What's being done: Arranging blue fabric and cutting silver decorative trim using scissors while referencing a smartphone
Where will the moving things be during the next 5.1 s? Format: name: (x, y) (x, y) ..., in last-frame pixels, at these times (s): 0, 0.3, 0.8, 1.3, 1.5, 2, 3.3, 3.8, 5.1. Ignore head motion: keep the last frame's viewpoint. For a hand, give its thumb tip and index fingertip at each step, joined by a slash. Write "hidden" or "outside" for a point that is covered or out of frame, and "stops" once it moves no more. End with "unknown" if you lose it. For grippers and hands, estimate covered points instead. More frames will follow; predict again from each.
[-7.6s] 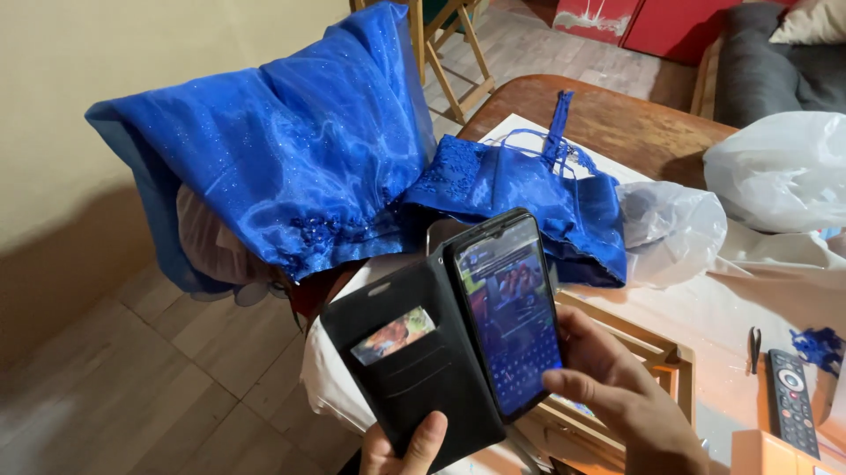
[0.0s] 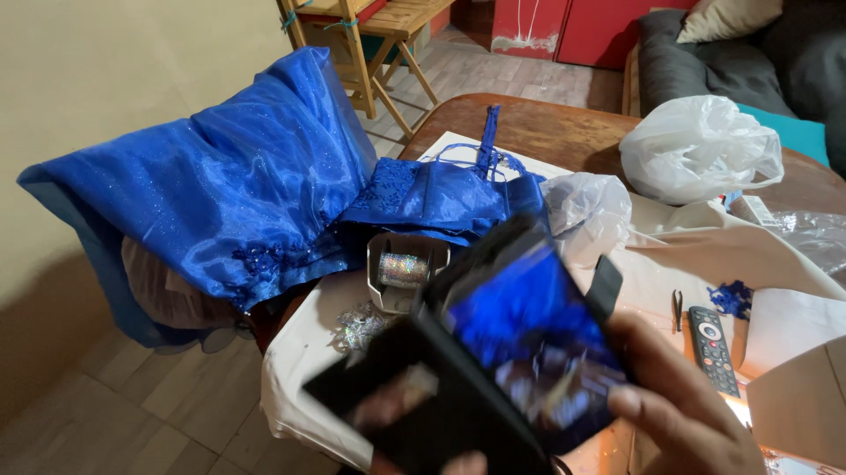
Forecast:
smartphone in black flip case: (489, 363) (524, 254) (545, 232) (551, 223) (548, 221) (544, 216) (561, 215) stops
left hand: (472, 436)/(420, 384) (485, 291)/(495, 277) (507, 208)/(538, 225) (520, 208)/(540, 221) (523, 214)/(534, 211) (523, 212)/(528, 206) (539, 214)/(543, 198) (538, 217)/(543, 200) (538, 221)/(541, 202)
right hand: (623, 404)/(610, 323) (610, 282)/(582, 238) (607, 264)/(593, 249) (589, 273)/(589, 235) (584, 274)/(586, 225) (584, 270)/(585, 215) (556, 284)/(598, 211) (558, 283)/(592, 213) (591, 280)/(603, 222)

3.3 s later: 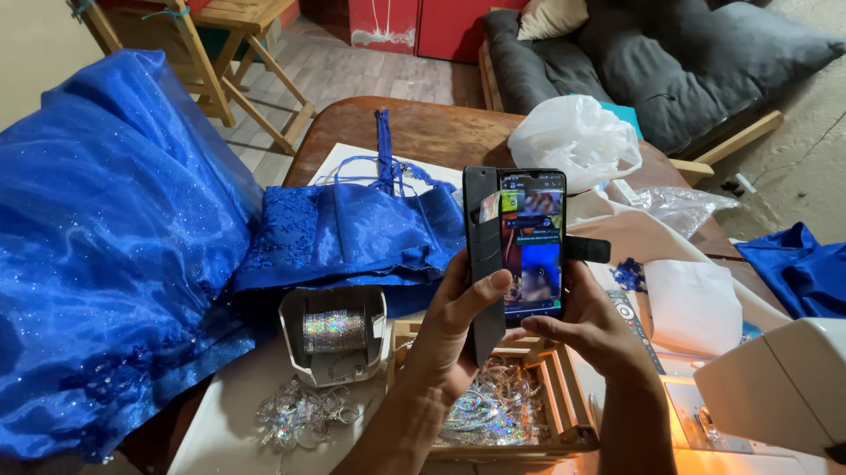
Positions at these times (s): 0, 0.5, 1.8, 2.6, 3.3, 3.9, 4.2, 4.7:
smartphone in black flip case: (518, 251) (520, 249) (521, 251) (529, 257) (543, 260) (516, 251) stops
left hand: (516, 268)/(499, 236) (517, 273)/(500, 239) (516, 277)/(496, 240) (529, 279)/(507, 240) (535, 300)/(523, 253) (499, 279)/(495, 244) stops
right hand: (521, 323)/(542, 233) (525, 322)/(539, 237) (552, 309)/(548, 243) (541, 293)/(544, 262) (537, 289)/(551, 276) (548, 306)/(535, 258) (553, 308)/(539, 253) (553, 306)/(538, 251)

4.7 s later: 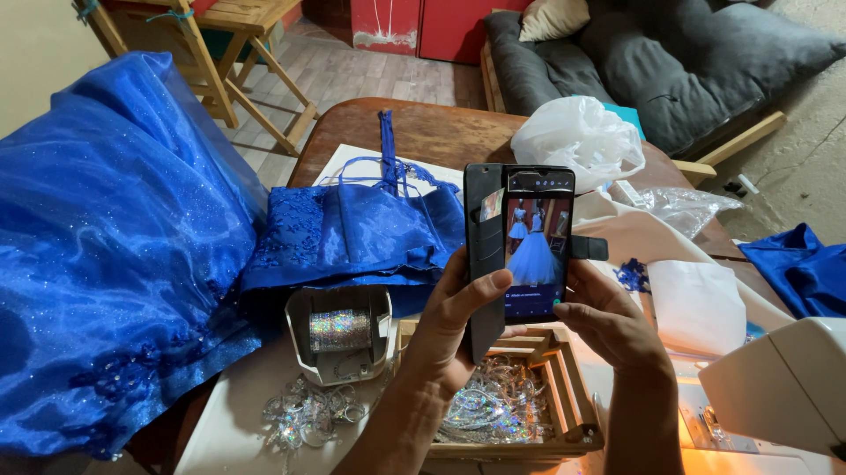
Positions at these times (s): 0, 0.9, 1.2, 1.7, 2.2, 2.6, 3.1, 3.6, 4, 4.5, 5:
left hand: (502, 278)/(499, 240) (516, 272)/(501, 234) (518, 272)/(502, 233) (522, 273)/(503, 235) (523, 275)/(506, 240) (529, 275)/(510, 240) stops
right hand: (559, 306)/(544, 252) (559, 312)/(549, 250) (558, 315)/(548, 249) (550, 325)/(550, 246) (533, 327)/(551, 245) (521, 325)/(549, 241) (524, 324)/(549, 240) (534, 325)/(551, 239) (531, 325)/(549, 240) (530, 325)/(550, 241) (532, 318)/(549, 240)

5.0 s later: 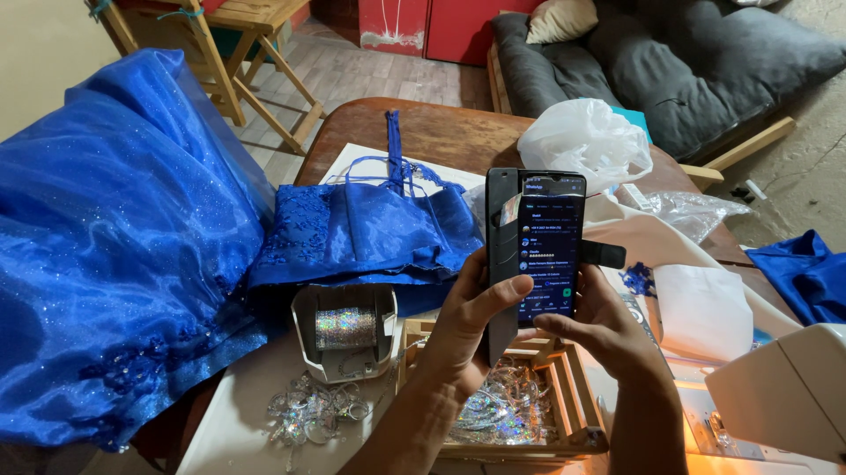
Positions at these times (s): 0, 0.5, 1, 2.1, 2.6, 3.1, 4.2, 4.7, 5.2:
smartphone in black flip case: (535, 253) (565, 263) (566, 265) (540, 253) (533, 251) (537, 253) (544, 257) (531, 253) (530, 252)
left hand: (539, 277)/(518, 240) (560, 305)/(550, 264) (562, 307)/(553, 267) (518, 274)/(524, 248) (502, 264)/(523, 244) (502, 263)/(537, 256) (518, 273)/(537, 256) (500, 264)/(525, 257) (500, 264)/(524, 256)
right hand: (537, 319)/(555, 241) (587, 259)/(565, 277) (588, 257)/(567, 277) (541, 312)/(543, 252) (547, 319)/(540, 257) (550, 306)/(544, 256) (555, 289)/(553, 267) (570, 290)/(550, 258) (561, 304)/(550, 255)

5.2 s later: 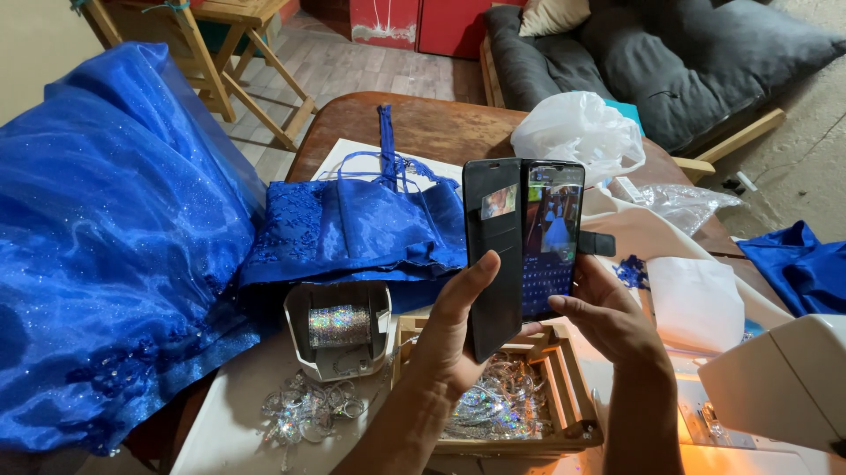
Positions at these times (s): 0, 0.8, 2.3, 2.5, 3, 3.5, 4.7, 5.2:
left hand: (493, 259)/(518, 251) (515, 270)/(528, 256) (491, 258)/(520, 248) (497, 261)/(524, 256) (496, 261)/(522, 253) (497, 261)/(521, 249) (484, 253)/(510, 245) (486, 257)/(515, 245)
right hand: (556, 298)/(544, 250) (541, 293)/(540, 261) (566, 281)/(545, 252) (567, 274)/(543, 253) (553, 292)/(538, 251) (564, 273)/(543, 258) (555, 295)/(537, 249) (559, 290)/(537, 252)

